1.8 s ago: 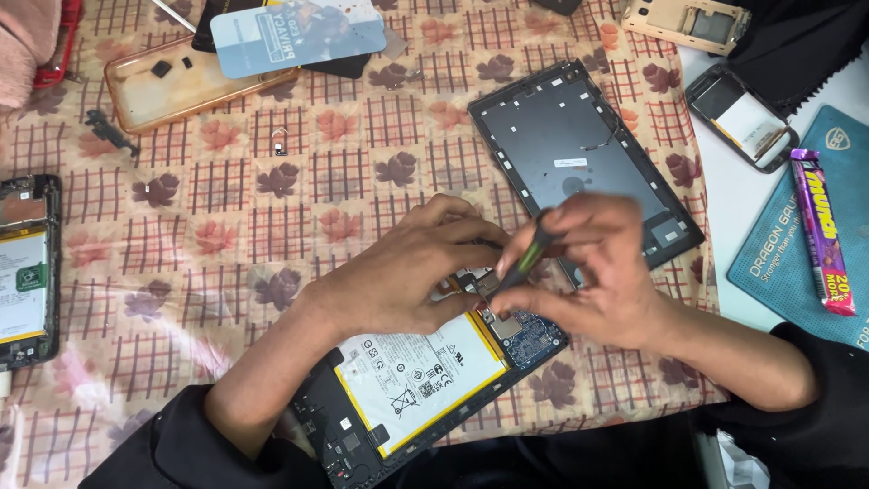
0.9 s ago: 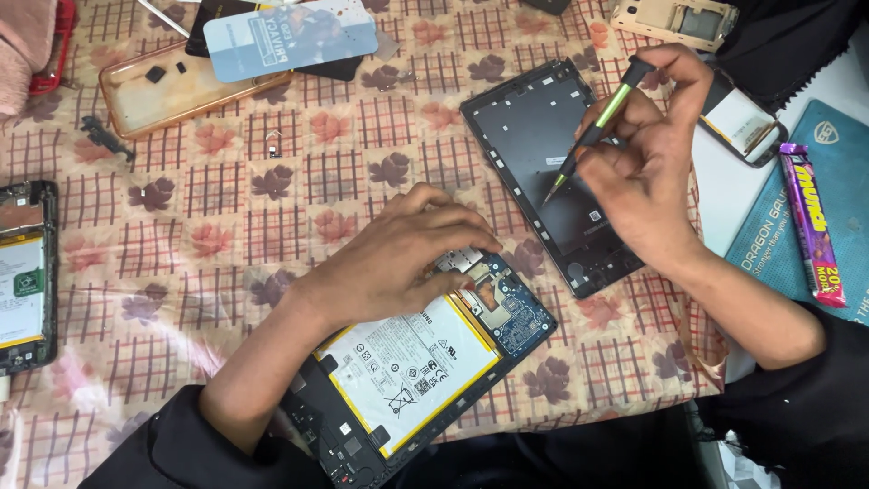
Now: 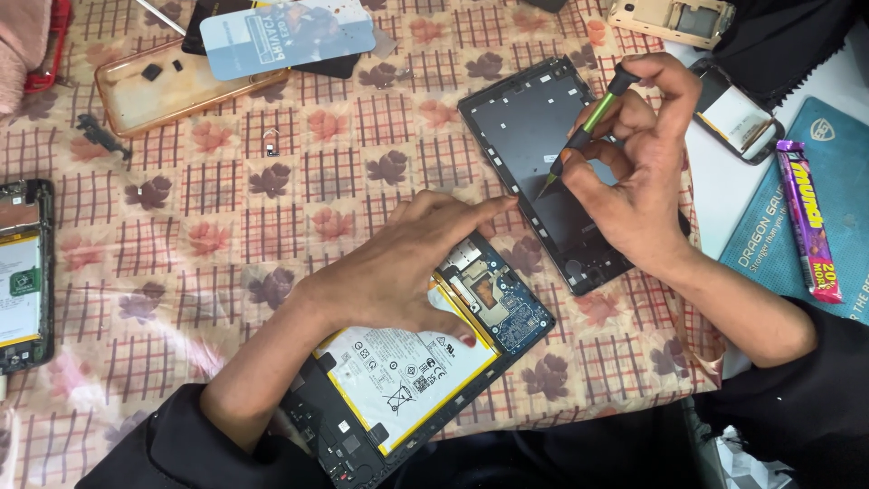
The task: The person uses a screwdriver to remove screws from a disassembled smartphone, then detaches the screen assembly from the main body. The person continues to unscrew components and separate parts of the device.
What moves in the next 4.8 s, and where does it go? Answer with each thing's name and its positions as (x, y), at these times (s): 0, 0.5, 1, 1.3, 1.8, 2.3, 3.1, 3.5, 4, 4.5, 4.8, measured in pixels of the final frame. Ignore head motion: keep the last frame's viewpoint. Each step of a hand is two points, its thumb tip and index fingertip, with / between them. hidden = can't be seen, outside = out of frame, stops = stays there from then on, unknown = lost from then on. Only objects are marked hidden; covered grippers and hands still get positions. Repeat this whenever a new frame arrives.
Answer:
green and black screwdriver: (585, 132) (588, 126) (594, 117) (604, 122) (528, 224) (505, 248) (499, 263) (494, 277) (501, 251) (503, 252) (509, 249)
opened Samsung tablet body with white battery: (406, 355) (403, 355) (412, 338) (415, 315) (413, 260) (400, 253) (422, 246) stops
left hand: (469, 359)/(508, 204) (469, 300)/(487, 198) (432, 241)/(422, 172) (401, 217)/(382, 169) (361, 182)/(330, 151) (427, 313)/(445, 190) (429, 358)/(479, 242) (432, 358)/(483, 243) (456, 345)/(475, 235) (458, 345)/(476, 237) (458, 339)/(474, 288)
right hand: (572, 154)/(635, 77) (580, 151)/(643, 78) (582, 139)/(656, 77) (584, 151)/(673, 71) (527, 234)/(515, 177) (511, 262)/(491, 230) (507, 287)/(485, 257) (501, 306)/(479, 287) (509, 265)/(484, 251) (508, 266)/(484, 248) (521, 259)/(498, 245)

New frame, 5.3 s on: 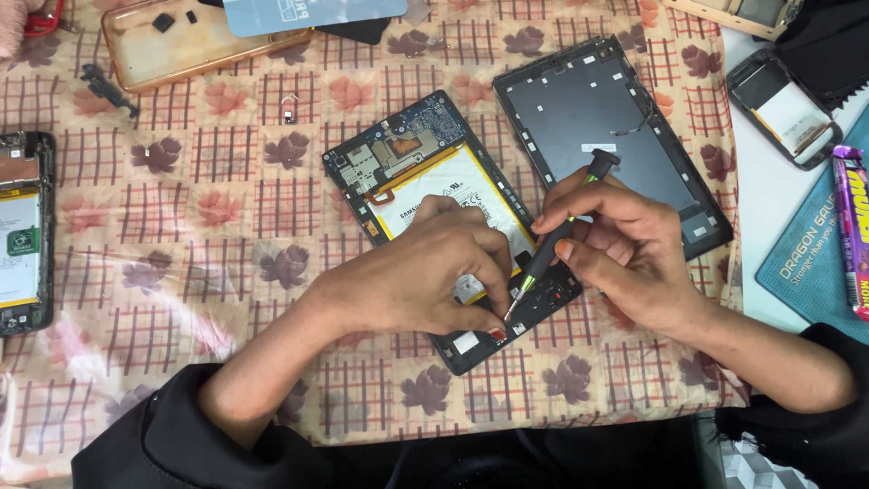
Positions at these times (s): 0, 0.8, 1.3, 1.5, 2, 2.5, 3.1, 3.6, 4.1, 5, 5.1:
green and black screwdriver: (554, 239) (557, 235) (564, 230) (567, 229) (570, 231) (581, 233) (613, 235) (613, 236) (611, 238) (565, 310) (563, 311)
left hand: (500, 348)/(492, 327) (502, 347)/(491, 330) (506, 340)/(489, 328) (506, 339)/(490, 329) (506, 336)/(495, 328) (511, 336)/(501, 325) (513, 327)/(510, 312) (513, 330)/(512, 314) (516, 336)/(511, 318) (498, 343)/(527, 300) (498, 343)/(526, 300)
right hand: (566, 247)/(548, 225) (567, 244)/(550, 219) (572, 242)/(559, 216) (576, 237)/(562, 215) (578, 243)/(565, 215) (577, 249)/(638, 163) (603, 255)/(704, 133) (602, 257)/(704, 140) (597, 260)/(697, 142) (559, 336)/(605, 252) (557, 339)/(594, 257)

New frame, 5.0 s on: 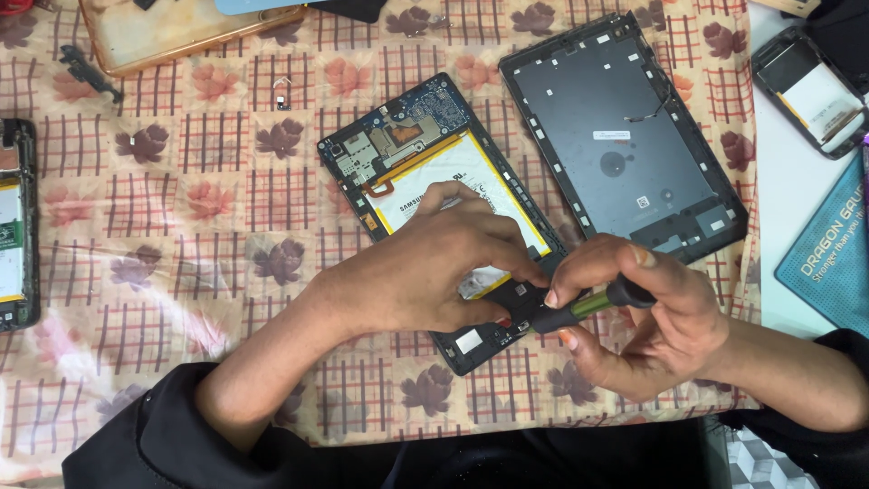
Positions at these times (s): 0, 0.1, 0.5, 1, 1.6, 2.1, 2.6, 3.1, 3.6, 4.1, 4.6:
green and black screwdriver: (581, 308) (579, 310) (574, 331) (574, 354) (587, 365) (567, 352) (569, 324) (560, 326) (560, 293) (698, 76) (639, 137)
left hand: (506, 337)/(537, 293) (506, 337)/(536, 293) (504, 337)/(534, 291) (502, 338)/(534, 290) (501, 344)/(538, 291) (472, 368)/(521, 301) (457, 378)/(539, 287) (460, 381)/(543, 288) (443, 372)/(535, 300) (467, 382)/(555, 292) (461, 389)/(559, 284)
right hand: (571, 333)/(631, 251) (569, 335)/(619, 256) (576, 365)/(599, 342) (593, 377)/(583, 376) (580, 399)/(547, 355) (582, 384)/(587, 370) (570, 356)/(604, 315) (537, 362)/(569, 311) (540, 340)/(575, 253) (678, 110)/outside (624, 174)/(696, 66)

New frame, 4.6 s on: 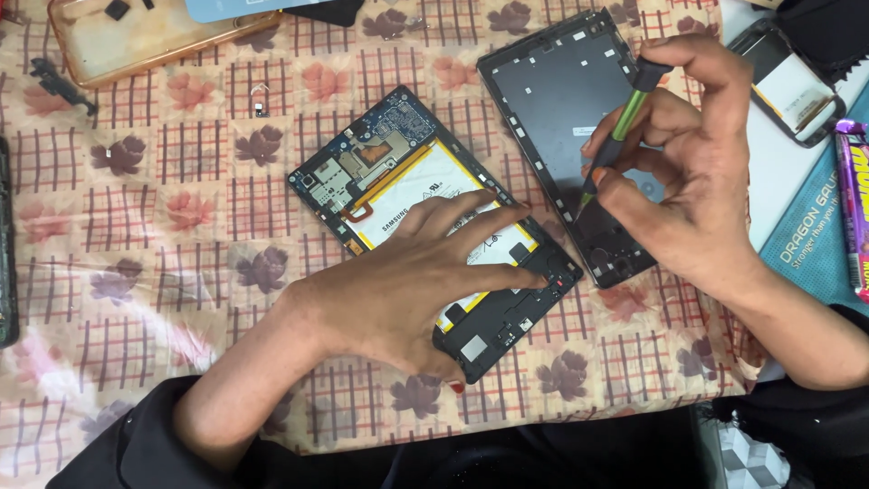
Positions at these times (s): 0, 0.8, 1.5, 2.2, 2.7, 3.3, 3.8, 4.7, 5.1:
green and black screwdriver: (615, 139) (551, 287) (495, 315) (494, 315) (500, 311) (529, 295) stops
left hand: (448, 395)/(543, 286) (453, 367)/(521, 309) (459, 371)/(481, 318) (444, 378)/(485, 317) (447, 380)/(477, 334) (447, 385)/(471, 360) (450, 380)/(469, 359) stops
right hand: (602, 175)/(667, 67) (539, 314)/(594, 196) (502, 348)/(524, 259) (500, 349)/(519, 259) (510, 346)/(525, 254) (529, 331)/(571, 228) (525, 326)/(564, 222) (529, 325)/(573, 227) (527, 325)/(569, 228)

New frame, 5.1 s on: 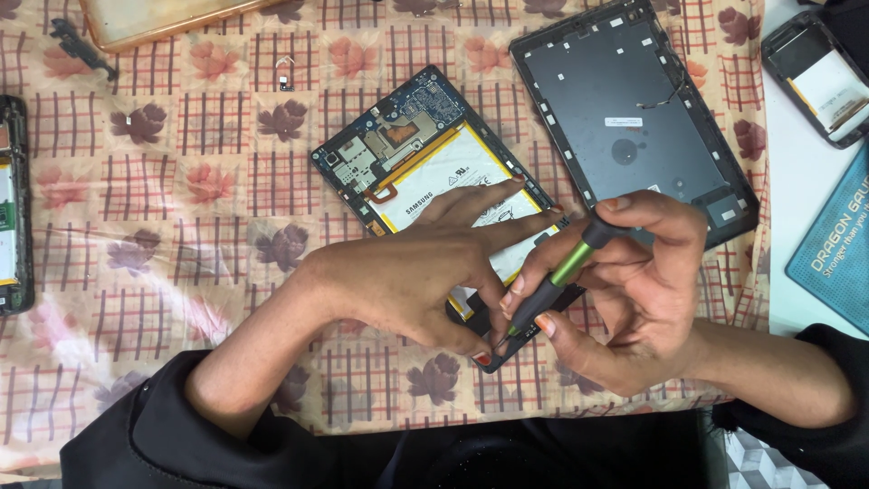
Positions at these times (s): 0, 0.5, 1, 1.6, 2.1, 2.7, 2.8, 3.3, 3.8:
green and black screwdriver: (557, 280) (537, 301) (528, 308) (527, 321) (535, 363) (545, 357) (544, 357) (526, 363) (540, 394)
left hand: (467, 367)/(480, 342) (461, 354)/(477, 330) (457, 354)/(472, 324) (454, 354)/(508, 327) (449, 347)/(517, 325) (454, 347)/(508, 323) (452, 346)/(509, 322) stops
right hand: (551, 314)/(608, 214) (530, 342)/(581, 242) (525, 346)/(565, 256) (521, 357)/(564, 313) (533, 392)/(539, 364) (540, 400)/(579, 337) (540, 400)/(579, 341) (548, 390)/(549, 365) (566, 418)/(533, 380)

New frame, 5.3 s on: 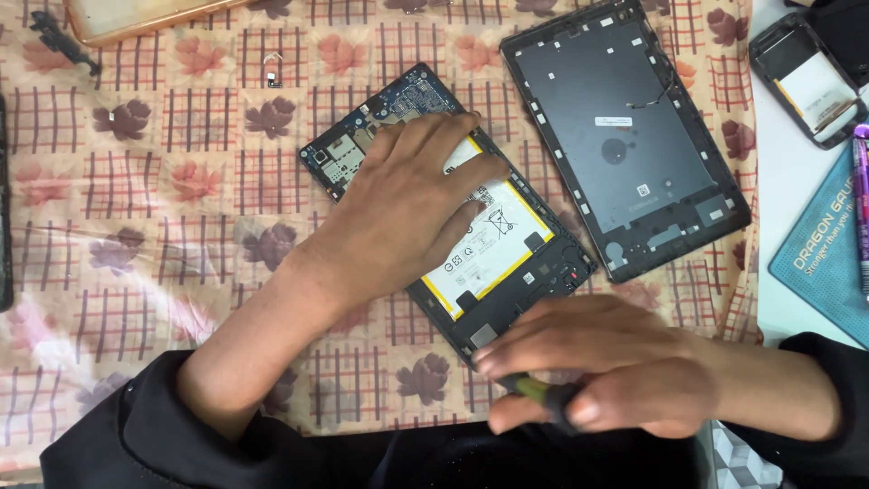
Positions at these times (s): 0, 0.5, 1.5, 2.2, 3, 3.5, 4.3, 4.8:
green and black screwdriver: (530, 388) (539, 431) (708, 52) (669, 87) (590, 187) (500, 237) stops
left hand: (473, 207)/(500, 171) (474, 190)/(439, 92) (442, 153)/(429, 55) (445, 156)/(434, 94) (448, 159)/(438, 98) (470, 253)/(487, 132) (471, 285)/(506, 140) (473, 286)/(503, 142)
right hand: (537, 444)/(566, 408) (529, 469)/(527, 431) (683, 94)/outside (639, 117)/(765, 1) (568, 208)/(672, 53) (493, 260)/(525, 141) stops

